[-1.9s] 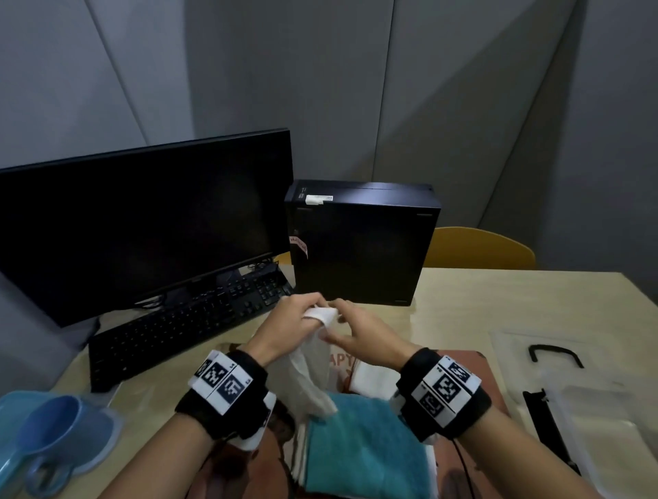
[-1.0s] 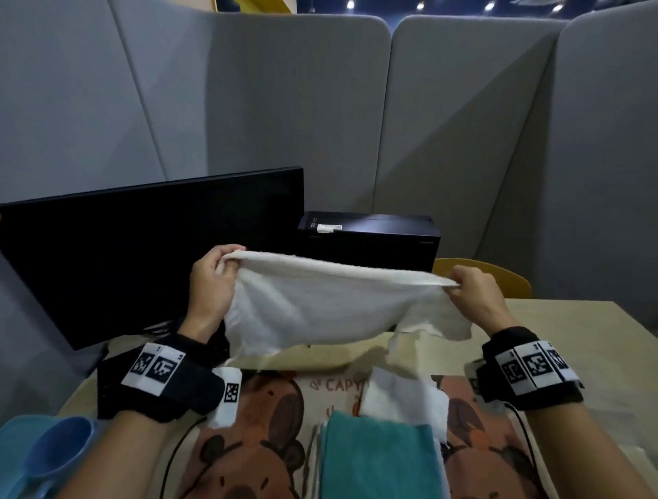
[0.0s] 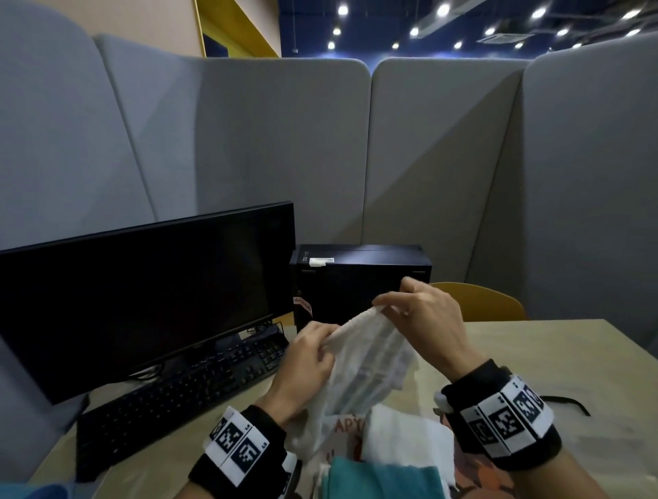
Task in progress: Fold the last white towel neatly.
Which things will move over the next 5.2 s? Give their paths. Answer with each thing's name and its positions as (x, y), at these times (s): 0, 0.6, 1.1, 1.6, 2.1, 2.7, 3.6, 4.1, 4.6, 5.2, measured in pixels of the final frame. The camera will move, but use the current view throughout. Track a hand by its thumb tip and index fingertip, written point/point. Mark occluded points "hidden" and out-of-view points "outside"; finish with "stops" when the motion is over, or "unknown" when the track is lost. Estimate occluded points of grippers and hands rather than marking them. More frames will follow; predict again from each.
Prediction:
white towel: (362, 362) (358, 344) (379, 355) (372, 303) (365, 470) (371, 436) (372, 457) (410, 414) outside outside
left hand: (330, 344)/(346, 327) (387, 374)/(399, 361) (331, 341)/(336, 337) (317, 235)/(327, 234) outside/(322, 491) (312, 472)/(289, 408) outside (325, 430)/(318, 428) outside (333, 449)/(325, 426)
right hand: (376, 314)/(372, 308) (393, 286)/(399, 294) (428, 249)/(437, 240) (455, 234)/(452, 204) outside (447, 445)/(428, 404) (458, 481)/(447, 475) (510, 364)/(513, 373) (462, 452)/(457, 459) outside

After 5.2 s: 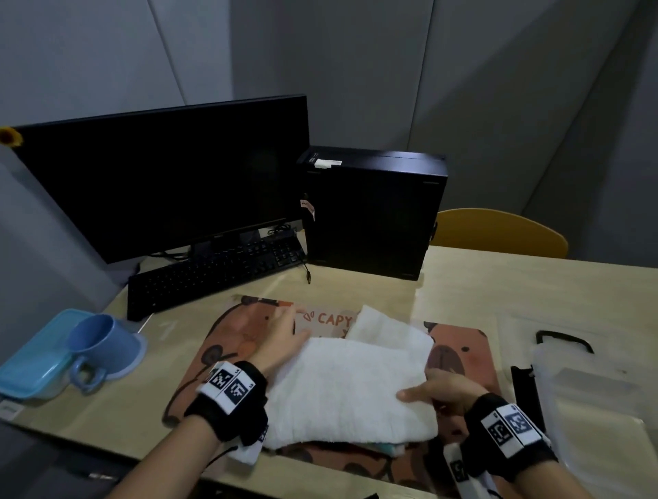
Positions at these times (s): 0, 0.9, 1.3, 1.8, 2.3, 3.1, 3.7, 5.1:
white towel: (352, 393) (366, 356) (368, 287) (346, 374) (335, 375) (347, 357) (354, 384) (358, 252)
left hand: (309, 329)/(308, 311) (342, 314)/(351, 281) (328, 298)/(344, 260) (316, 374)/(319, 384) (316, 371)/(318, 356) (325, 384)/(334, 364) (332, 384)/(335, 369) (323, 229)/(329, 233)
right hand: (395, 404)/(397, 392) (385, 274)/(388, 268) (399, 293)/(397, 285) (372, 360)/(371, 357) (357, 410)/(356, 355) (394, 412)/(373, 365) (387, 414)/(392, 413) (406, 221)/(403, 223)

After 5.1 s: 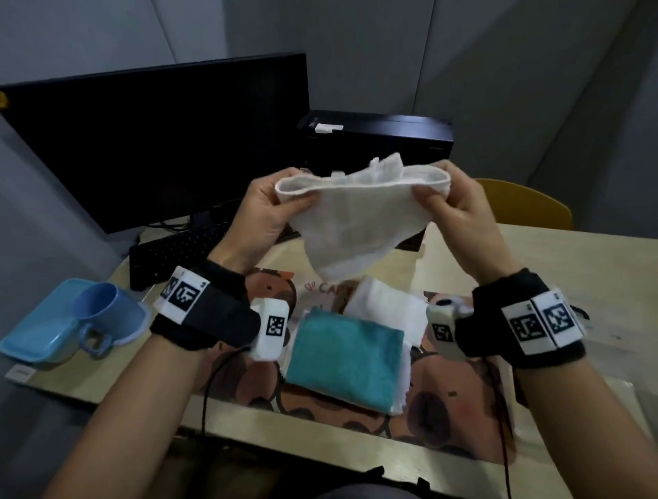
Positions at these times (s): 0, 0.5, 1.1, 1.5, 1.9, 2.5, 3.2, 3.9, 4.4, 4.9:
white towel: (360, 214) (350, 341) (353, 328) (353, 327) (345, 335) (343, 338) (347, 320) (378, 268) (384, 304) (384, 306)
left hand: (325, 191)/(331, 193) (316, 327)/(326, 335) (356, 366)/(357, 328) (346, 351)/(337, 308) (339, 321)/(337, 314) (330, 329)/(330, 316) (335, 321)/(329, 320) (350, 272)/(336, 234) (357, 301)/(355, 272) (364, 314)/(372, 293)
right hand: (410, 182)/(407, 184) (385, 338)/(379, 340) (356, 356)/(371, 317) (359, 367)/(342, 337) (361, 375)/(349, 335) (369, 364)/(354, 333) (371, 296)/(377, 293) (410, 271)/(417, 243) (422, 317)/(423, 292) (401, 336)/(385, 306)

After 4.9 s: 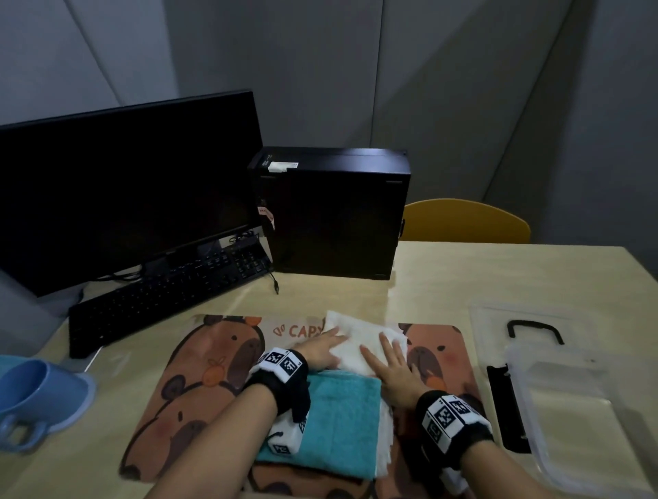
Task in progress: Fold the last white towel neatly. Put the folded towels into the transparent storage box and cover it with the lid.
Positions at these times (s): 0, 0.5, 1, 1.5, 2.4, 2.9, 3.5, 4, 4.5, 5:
teal-topped stack of folded towels: (334, 422) (334, 422) (321, 413) (328, 412) (339, 408) (343, 363) (629, 398) (603, 414) (584, 429) (587, 434)
left hand: (338, 359)/(345, 332) (295, 348)/(286, 313) (306, 406)/(277, 372) (304, 415)/(298, 390) (301, 403)/(306, 380) (309, 356)/(314, 335) (595, 382)/(567, 359) (584, 405)/(566, 398) (569, 408)/(530, 359) (460, 333)/(466, 321)
right hand: (380, 379)/(360, 346) (344, 358)/(343, 336) (307, 414)/(312, 367) (304, 407)/(322, 369) (333, 396)/(381, 380) (358, 377)/(387, 337) outside outside (644, 433)/(631, 389) (558, 402)/(555, 360)

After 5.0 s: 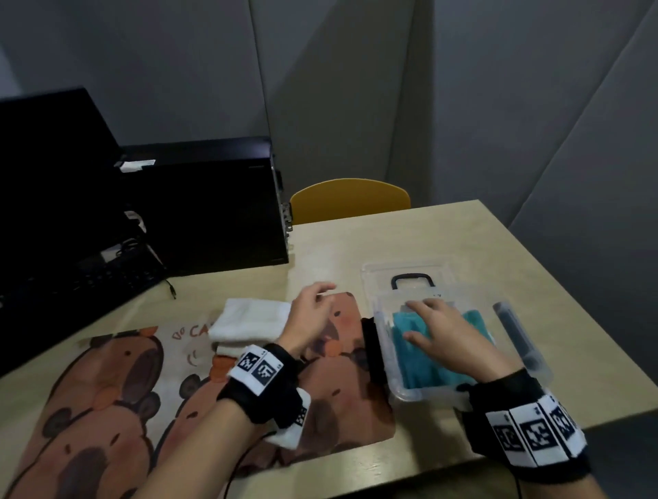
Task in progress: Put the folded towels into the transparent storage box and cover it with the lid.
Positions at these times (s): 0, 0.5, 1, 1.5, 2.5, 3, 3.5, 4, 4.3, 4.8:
white towel: (250, 320) (256, 321) (262, 319) (419, 294) (438, 342) (450, 335) stops
folded white towel: (232, 350) (253, 350) (253, 350) (412, 333) (438, 378) (449, 376) stops
teal-topped stack of folded towels: (434, 352) (452, 372) stops
left hand: (330, 294)/(336, 283) (241, 313)/(226, 301) (251, 329)/(253, 312) (389, 310)/(384, 259) (434, 350)/(424, 312) (401, 296)/(396, 279) (393, 280)/(395, 286) (374, 291)/(375, 303) (382, 288)/(382, 294) (375, 293)/(373, 297)
right hand: (402, 331)/(404, 298) (274, 318)/(298, 305) (275, 335)/(284, 315) (458, 310)/(473, 258) (451, 355)/(443, 320) (489, 270)/(483, 254) (467, 276)/(460, 272) (472, 296)/(463, 284) (471, 300)/(461, 289) (478, 309)/(475, 315)

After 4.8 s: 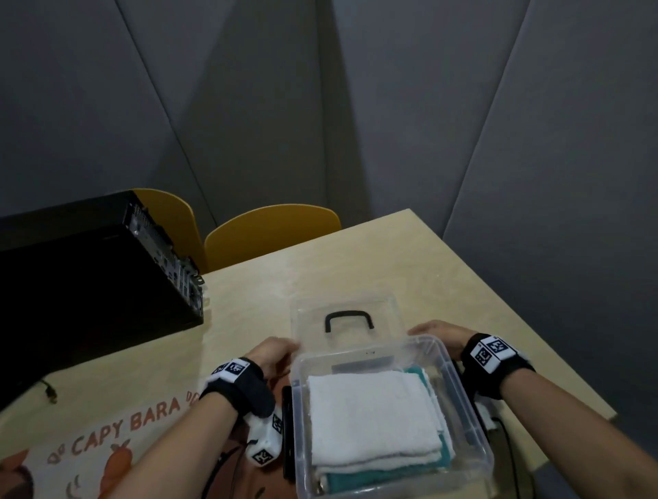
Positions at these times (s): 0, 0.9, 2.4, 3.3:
transparent lid with black handle: (349, 325) (376, 382) (364, 373) (361, 340)
transparent storage box: (388, 420) (388, 420) (366, 392) (364, 362)
left hand: (301, 348)/(299, 353) (306, 409)/(293, 416) (323, 367)/(280, 339) (321, 345)/(303, 319)
right hand: (414, 346)/(412, 350) (440, 365)/(454, 380) (398, 346)/(440, 332) (384, 307)/(403, 280)

